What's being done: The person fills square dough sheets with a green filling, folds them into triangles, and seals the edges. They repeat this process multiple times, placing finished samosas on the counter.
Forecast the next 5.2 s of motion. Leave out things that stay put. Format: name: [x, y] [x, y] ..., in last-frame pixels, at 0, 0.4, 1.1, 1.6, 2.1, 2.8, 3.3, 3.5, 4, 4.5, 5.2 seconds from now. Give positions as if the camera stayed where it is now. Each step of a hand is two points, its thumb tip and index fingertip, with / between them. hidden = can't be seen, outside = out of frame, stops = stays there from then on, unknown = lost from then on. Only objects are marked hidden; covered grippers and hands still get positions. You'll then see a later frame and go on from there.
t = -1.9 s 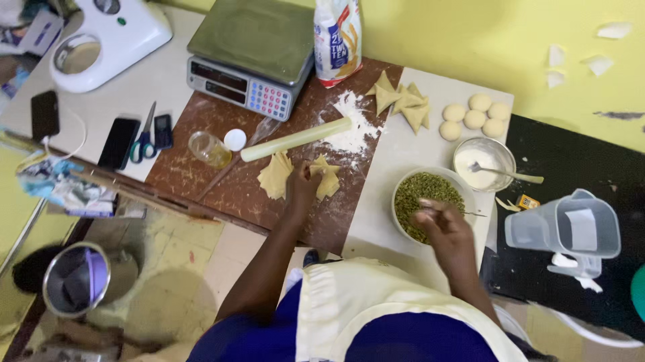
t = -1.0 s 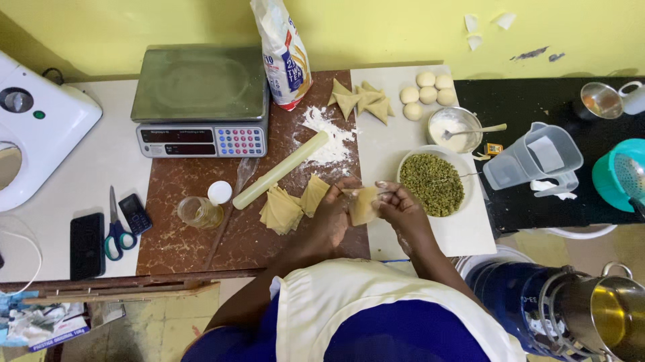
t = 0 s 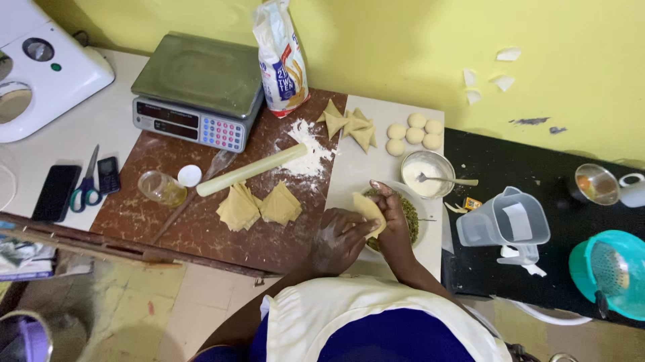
dough sheet folded into a samosa: [370, 213] [385, 219] [390, 212] [399, 207] [387, 229] [399, 238] [397, 237] [396, 232] [361, 214] [354, 209] [366, 199]
metal spoon: [423, 219] [423, 219] [423, 219] [423, 219] [423, 219] hidden hidden hidden [405, 211] [407, 204] [411, 192]
left hand: [368, 233]/[379, 223] [385, 239]/[392, 230] [386, 228]/[395, 220] [389, 227]/[404, 218] [388, 226]/[377, 232] [411, 241]/[403, 219] [402, 232]/[398, 213] [397, 236]/[395, 214] [372, 239]/[366, 211] [370, 229]/[359, 204] [381, 222]/[371, 194]
right hand: [369, 213]/[378, 184] [381, 214]/[388, 193] [385, 206]/[396, 187] [401, 192]/[405, 177] [394, 220]/[383, 197] [402, 228]/[390, 208] [404, 217]/[385, 189] [406, 209]/[396, 182] [415, 216]/[418, 214] [406, 204]/[404, 199] [416, 194]/[423, 193]

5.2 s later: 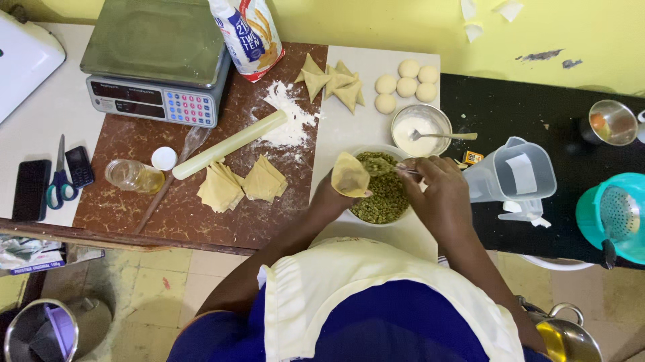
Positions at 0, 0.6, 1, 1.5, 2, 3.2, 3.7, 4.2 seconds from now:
dough sheet folded into a samosa: [350, 176] [356, 181] [357, 185] [347, 182] [342, 177] [358, 185] [370, 188] [366, 183]
metal spoon: [397, 169] [380, 184] [367, 189] [395, 182] [391, 179] [409, 165] [403, 167] [392, 178]
left hand: [366, 200]/[356, 170] [371, 201]/[361, 166] [370, 203]/[360, 162] [366, 194]/[357, 167] [362, 190]/[345, 155] [377, 205]/[368, 159] [375, 212]/[374, 170] [371, 202]/[372, 178]
right hand: [401, 173]/[409, 171] [394, 182]/[393, 184] [384, 189]/[376, 185] [407, 190]/[402, 183] [401, 180]/[403, 180] [399, 175]/[401, 172] [384, 175]/[394, 187] [380, 181]/[387, 169]

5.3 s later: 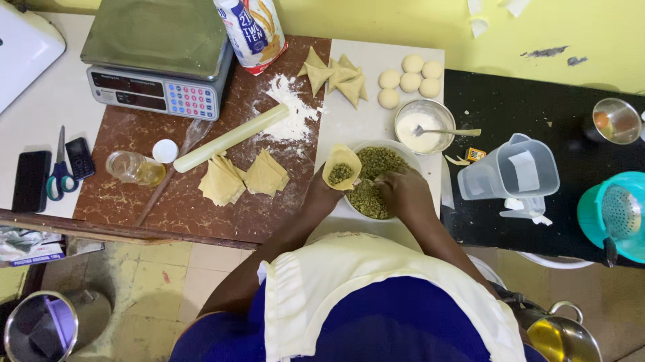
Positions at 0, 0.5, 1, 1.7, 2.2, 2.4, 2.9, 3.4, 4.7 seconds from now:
dough sheet folded into a samosa: [342, 169] [352, 169] [363, 170] [350, 166] [376, 184] [381, 188] [380, 189] [386, 189] [378, 178]
metal spoon: [375, 184] [394, 164] [386, 173] [416, 156] hidden hidden hidden hidden hidden
left hand: [346, 189]/[342, 162] [364, 190]/[358, 165] [369, 190]/[374, 171] [363, 190]/[366, 164] [375, 204]/[381, 182] [369, 200]/[376, 190] [374, 207]/[383, 181] [378, 209]/[387, 187] [376, 189]/[380, 167]
right hand: [378, 180]/[381, 175] [399, 170]/[402, 166] [397, 177]/[400, 184] [430, 165]/[428, 161] [388, 176]/[386, 170] [391, 171]/[395, 164] [389, 170]/[395, 146] [403, 168]/[408, 151] [378, 191]/[381, 178]

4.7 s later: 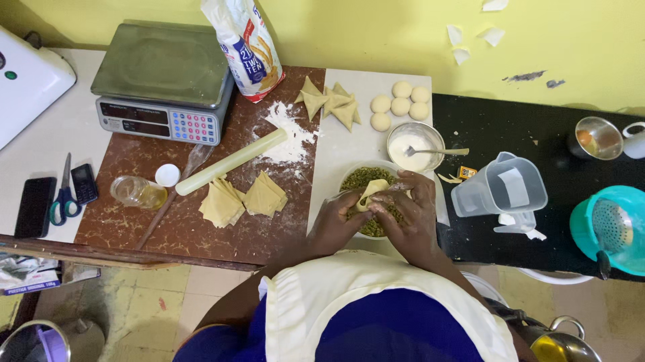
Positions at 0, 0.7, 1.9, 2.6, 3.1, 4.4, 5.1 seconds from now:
dough sheet folded into a samosa: [372, 193] [372, 194] [373, 201] [360, 192] [364, 192] [360, 196] [368, 209]
left hand: [371, 204]/[374, 183] [375, 211]/[385, 203] [372, 211]/[374, 211] [362, 196]/[368, 187] [364, 194]/[367, 184] [359, 196]/[362, 189] [369, 212]/[372, 204]
right hand: [372, 206]/[374, 193] [376, 202]/[381, 193] [365, 213]/[371, 201] [372, 203]/[377, 195] [417, 173]/[428, 161] [413, 221]/[393, 209] [426, 223]/[387, 207]

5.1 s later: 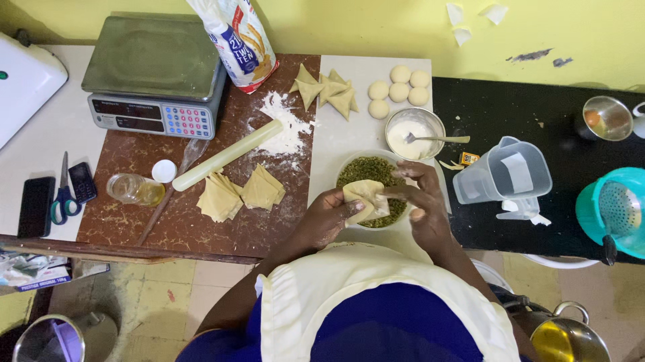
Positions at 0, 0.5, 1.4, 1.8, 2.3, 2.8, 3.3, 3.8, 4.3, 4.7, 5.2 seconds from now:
dough sheet folded into a samosa: [365, 200] [365, 201] [373, 211] [372, 205] [370, 202] [372, 201] [370, 202] [373, 204] [367, 199] [363, 199] [356, 190]
left hand: [367, 203]/[369, 195] [362, 204]/[366, 194] [367, 218]/[376, 205] [369, 212]/[375, 203] [369, 206]/[376, 202] [371, 210]/[379, 201] [370, 205]/[378, 202] [370, 210]/[377, 205] [363, 203]/[366, 193] [365, 191]/[376, 175] [351, 192]/[358, 164]
right hand: [424, 214]/[385, 198] [443, 218]/[391, 201] [444, 216]/[396, 195] [433, 211]/[392, 190] [405, 225]/[381, 188] [407, 223]/[383, 188] [395, 232]/[366, 183] [379, 217]/[371, 177] [417, 193]/[404, 163] [383, 194]/[388, 171] [384, 192]/[390, 179]

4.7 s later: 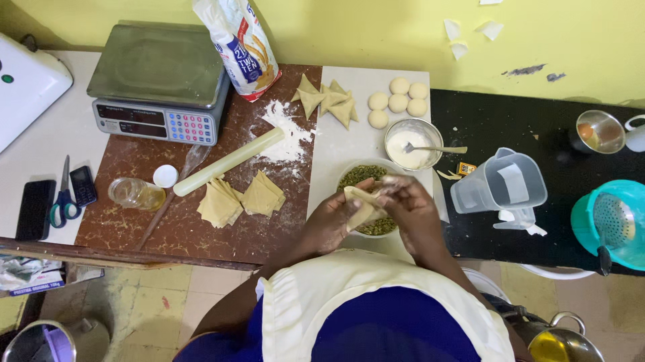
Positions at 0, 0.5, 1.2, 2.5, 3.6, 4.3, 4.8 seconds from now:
dough sheet folded into a samosa: [363, 205] [356, 197] [364, 189] [367, 198] [366, 202] [362, 211] [362, 212]
left hand: [365, 198]/[375, 183] [351, 198]/[358, 172] [361, 203]/[360, 181] [365, 207]/[363, 187] [364, 206]/[362, 193] [350, 199]/[352, 193] [345, 190]/[345, 191]
right hand: [382, 201]/[387, 179] [383, 199]/[390, 186] [372, 197]/[388, 170] [373, 199]/[381, 181] [378, 198]/[384, 182] [367, 213]/[372, 186] [371, 212]/[373, 186]

